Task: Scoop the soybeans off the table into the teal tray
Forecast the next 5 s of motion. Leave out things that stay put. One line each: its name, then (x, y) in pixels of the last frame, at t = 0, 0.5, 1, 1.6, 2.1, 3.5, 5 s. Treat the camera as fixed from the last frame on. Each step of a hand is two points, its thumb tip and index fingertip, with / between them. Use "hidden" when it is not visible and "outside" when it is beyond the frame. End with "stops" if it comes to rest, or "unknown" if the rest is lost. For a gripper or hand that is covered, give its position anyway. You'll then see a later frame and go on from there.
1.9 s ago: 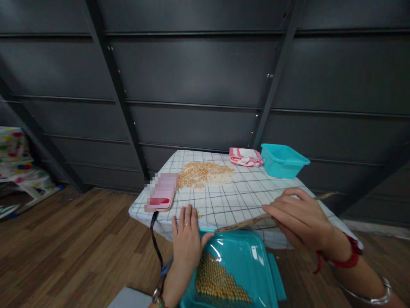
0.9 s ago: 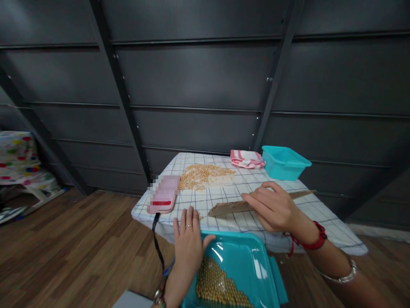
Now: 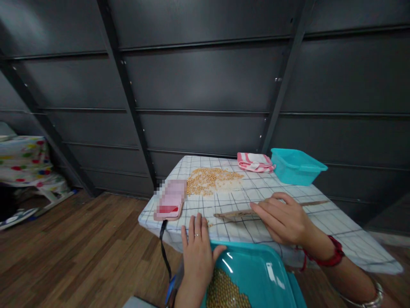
brown cardboard scraper: (264, 212) (252, 197) (246, 198) (242, 189) (241, 190) (243, 201) (257, 202)
left hand: (225, 245)/(205, 218) (223, 240)/(205, 214) stops
right hand: (266, 215)/(251, 208) (253, 202)/(240, 199) (250, 199)/(236, 198) (243, 190)/(234, 188) (240, 193)/(231, 191) (247, 204)/(234, 201) (260, 207)/(246, 203)

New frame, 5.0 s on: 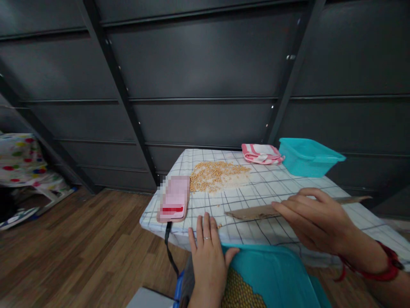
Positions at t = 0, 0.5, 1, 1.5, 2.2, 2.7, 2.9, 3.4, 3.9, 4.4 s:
brown cardboard scraper: (287, 209) (290, 208) (281, 203) (280, 203) (279, 205) (274, 207) (274, 205) (274, 212) (285, 225) (324, 247)
right hand: (291, 214)/(271, 209) (292, 214)/(272, 209) (285, 205)/(268, 201) (280, 204)/(264, 200) (279, 205)/(262, 200) (278, 210)/(259, 205) (274, 207)/(256, 204) (279, 214)/(260, 211) (306, 230)/(283, 229) (352, 254)/(318, 246)

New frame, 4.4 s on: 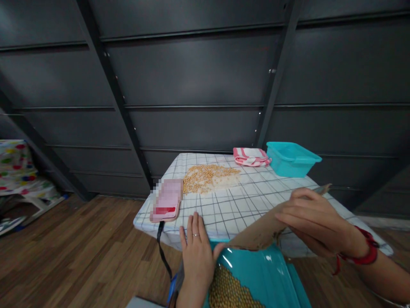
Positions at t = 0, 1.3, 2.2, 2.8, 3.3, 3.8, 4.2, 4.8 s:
brown cardboard scraper: (275, 222) (239, 174) (244, 176) (244, 179) (248, 178) (250, 179) stops
right hand: (294, 225)/(271, 222) (240, 174)/(229, 172) (241, 177)/(229, 176) (243, 180)/(231, 178) (244, 179)/(233, 177) stops

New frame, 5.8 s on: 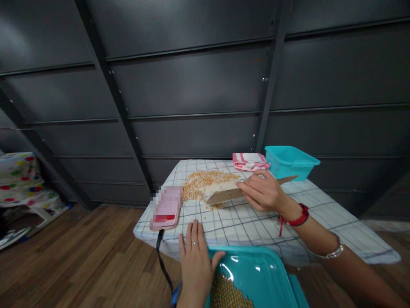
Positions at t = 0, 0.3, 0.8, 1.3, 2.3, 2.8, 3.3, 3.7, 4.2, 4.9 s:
brown cardboard scraper: (249, 191) (249, 191) (246, 196) (254, 203) (258, 207) (259, 207) (264, 215) (265, 211) (269, 219) (271, 218)
right hand: (245, 191)/(235, 187) (244, 193)/(235, 189) (242, 196)/(233, 192) (252, 205)/(240, 200) (258, 211)/(245, 207) (256, 210)/(245, 206) (265, 224)/(253, 216) (265, 216)/(254, 211) (273, 227)/(259, 220) (272, 223)/(258, 216)

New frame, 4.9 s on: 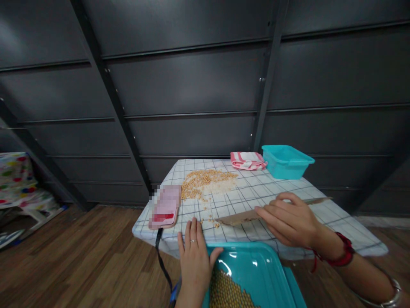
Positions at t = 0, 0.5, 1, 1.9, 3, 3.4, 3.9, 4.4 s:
brown cardboard scraper: (268, 213) (268, 215) (269, 222) (268, 215) (283, 213) (281, 207) (279, 206) (274, 199)
right hand: (268, 218)/(255, 212) (268, 220)/(254, 214) (273, 229)/(257, 224) (266, 221)/(252, 215) (283, 217)/(269, 214) (276, 215)/(263, 211) (272, 213)/(260, 211) (266, 203)/(256, 200)

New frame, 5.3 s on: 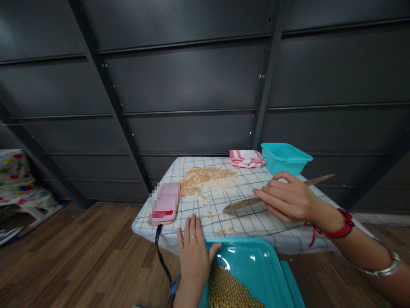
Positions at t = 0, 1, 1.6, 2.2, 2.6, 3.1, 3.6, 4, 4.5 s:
brown cardboard scraper: (274, 196) (269, 197) (266, 200) (259, 201) (258, 194) (255, 192) (260, 192) (253, 188) (256, 187)
right hand: (266, 199)/(255, 196) (263, 198)/(251, 194) (260, 206)/(249, 201) (255, 204)/(245, 199) (251, 195)/(243, 191) (248, 195)/(238, 193) (254, 194)/(243, 190) (243, 190)/(235, 187) (250, 187)/(242, 183)

